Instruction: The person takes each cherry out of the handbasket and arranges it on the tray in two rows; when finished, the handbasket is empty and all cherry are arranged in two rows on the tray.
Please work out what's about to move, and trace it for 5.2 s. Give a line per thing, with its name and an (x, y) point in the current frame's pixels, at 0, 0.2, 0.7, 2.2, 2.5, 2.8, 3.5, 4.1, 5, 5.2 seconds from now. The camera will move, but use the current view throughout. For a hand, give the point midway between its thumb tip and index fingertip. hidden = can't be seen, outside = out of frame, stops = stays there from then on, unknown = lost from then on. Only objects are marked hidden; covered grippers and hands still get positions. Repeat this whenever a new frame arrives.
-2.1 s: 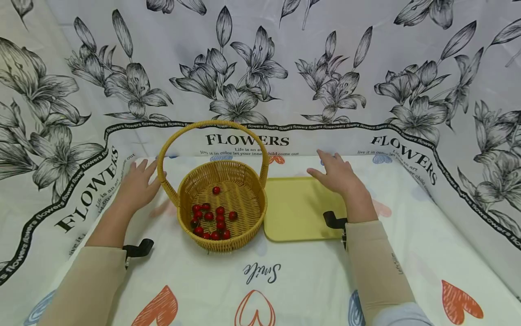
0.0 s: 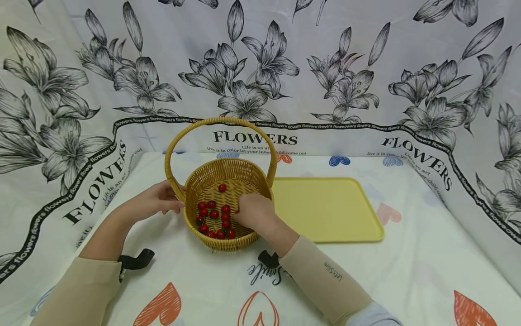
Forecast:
red cherry: (238, 214) (237, 214) (239, 196) (291, 167) (283, 172) (278, 177) (276, 180) stops
right hand: (232, 217) (235, 220) (233, 202) (284, 167) (276, 171) (270, 178) (269, 182) (275, 177) (307, 181) (305, 171)

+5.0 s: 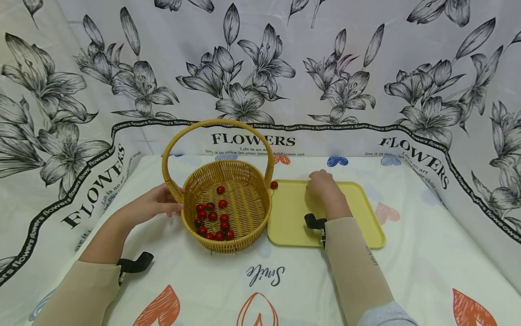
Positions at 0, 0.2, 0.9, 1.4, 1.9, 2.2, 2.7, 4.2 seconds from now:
red cherry: (222, 204) (222, 204) (222, 204) (222, 204) (222, 204) (222, 204) (226, 206) (273, 168)
right hand: (304, 181) (302, 171) (266, 169) (229, 198) (215, 207) (214, 206) (218, 212) (268, 170)

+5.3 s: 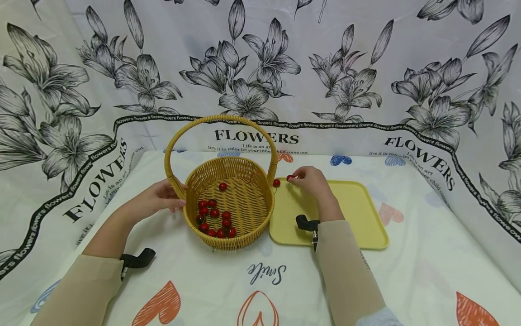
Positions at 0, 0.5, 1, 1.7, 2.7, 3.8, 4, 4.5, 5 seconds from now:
red cherry: (226, 215) (226, 215) (226, 215) (226, 215) (226, 215) hidden hidden (234, 195) (246, 177)
right hand: (286, 179) (285, 184) (286, 179) (279, 162) (230, 193) (225, 217) (226, 210) (225, 199) (237, 180)

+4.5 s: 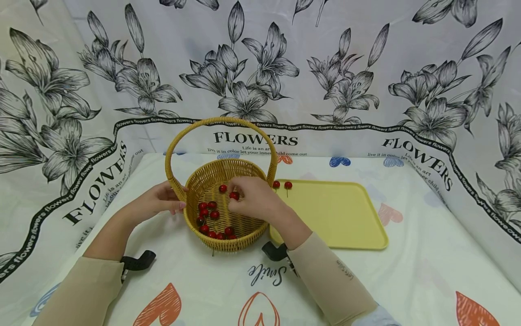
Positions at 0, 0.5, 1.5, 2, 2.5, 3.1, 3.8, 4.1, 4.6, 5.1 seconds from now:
red cherry: (234, 196) (246, 178) (305, 160) (302, 173) (300, 185) stops
right hand: (225, 200) (237, 181) (301, 161) (297, 175) (295, 186) (297, 179) (271, 175) (244, 193) (219, 226) (218, 231)

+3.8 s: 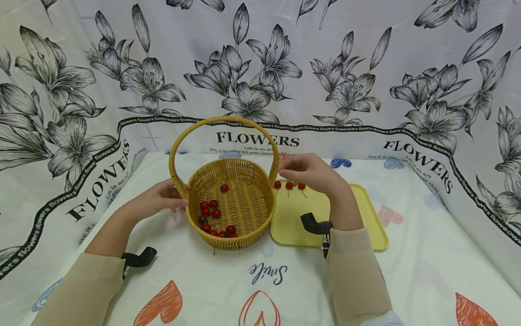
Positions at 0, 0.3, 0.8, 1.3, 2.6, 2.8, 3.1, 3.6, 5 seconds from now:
red cherry: (230, 229) (230, 229) (230, 229) hidden (273, 170) (289, 163) (308, 161) (316, 176) (316, 185)
right hand: (273, 174) (247, 191) (221, 225) (220, 229) (266, 170) (282, 163) (300, 162) (311, 175) (309, 169)

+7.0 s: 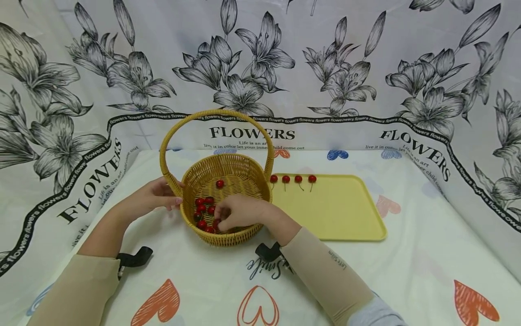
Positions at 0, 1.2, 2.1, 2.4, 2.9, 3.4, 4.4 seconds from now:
red cherry: (217, 225) (233, 183) (312, 149) (332, 162) hidden hidden (323, 180)
right hand: (212, 227) (218, 187) (301, 150) (319, 163) (319, 175) (319, 178) (301, 148)

